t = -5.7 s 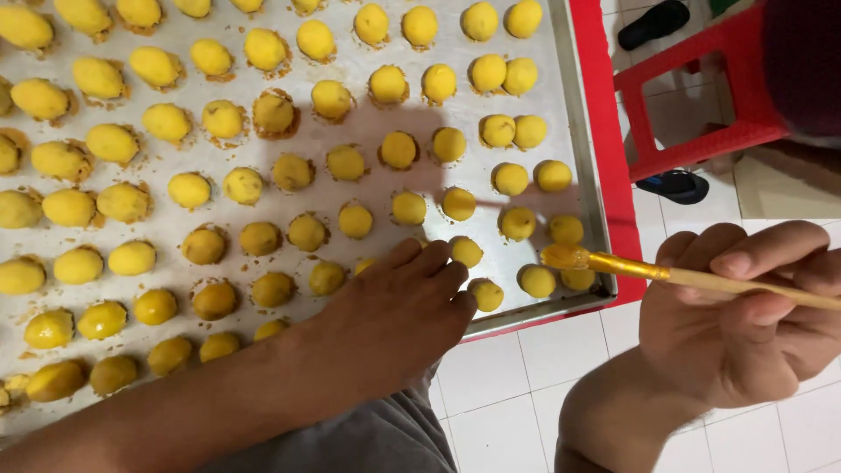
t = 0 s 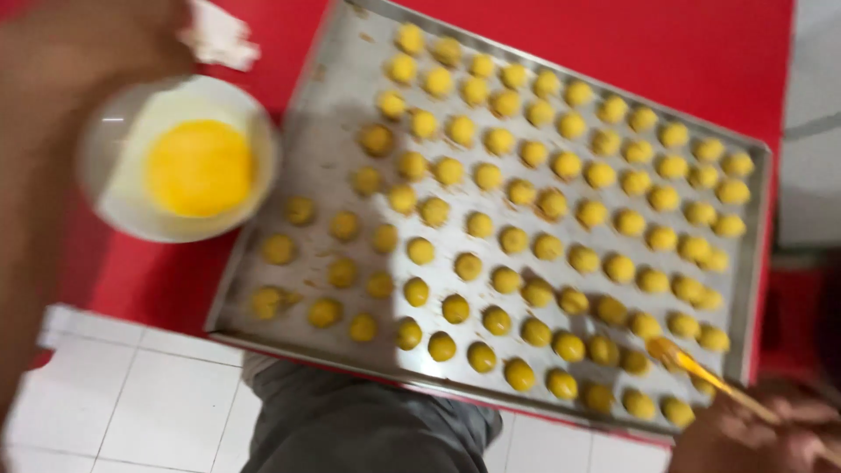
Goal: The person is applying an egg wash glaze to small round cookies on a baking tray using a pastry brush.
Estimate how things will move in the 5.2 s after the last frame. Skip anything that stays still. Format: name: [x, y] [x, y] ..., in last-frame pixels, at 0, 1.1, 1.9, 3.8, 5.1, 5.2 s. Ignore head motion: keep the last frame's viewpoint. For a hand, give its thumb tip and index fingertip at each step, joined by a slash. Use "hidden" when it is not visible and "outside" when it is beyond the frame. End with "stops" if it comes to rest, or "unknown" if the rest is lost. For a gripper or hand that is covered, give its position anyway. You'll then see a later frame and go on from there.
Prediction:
wooden-handled pastry brush: [749, 405] outside outside hidden [287, 91] [295, 84]
small round yellow cookie: [603, 349] hidden [657, 325] [377, 240] [179, 258] [171, 256]
left hand: [191, 60]/[211, 36] [582, 336]/[584, 346] [628, 346]/[669, 330] [386, 269]/[400, 216] [206, 282]/[201, 243] [201, 278]/[195, 236]
right hand: [805, 441]/[828, 451] outside outside unknown

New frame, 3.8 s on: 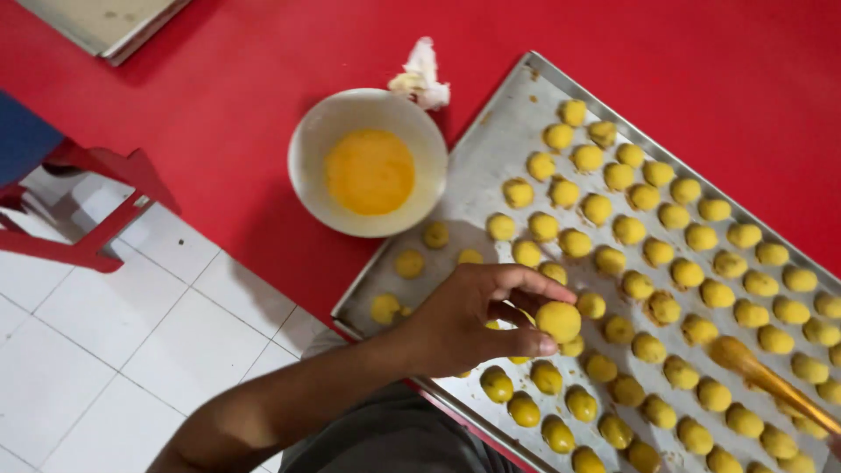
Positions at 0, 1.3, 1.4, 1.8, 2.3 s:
wooden-handled pastry brush: hidden [507, 160] [516, 157] [537, 165] [506, 182]
small round yellow cookie: [559, 322] [369, 272] [368, 269] [371, 261] [376, 267]
left hand: [552, 349]/[569, 300] [379, 298]/[376, 258] [379, 294]/[377, 252] [380, 284]/[379, 248] [384, 286]/[382, 254]

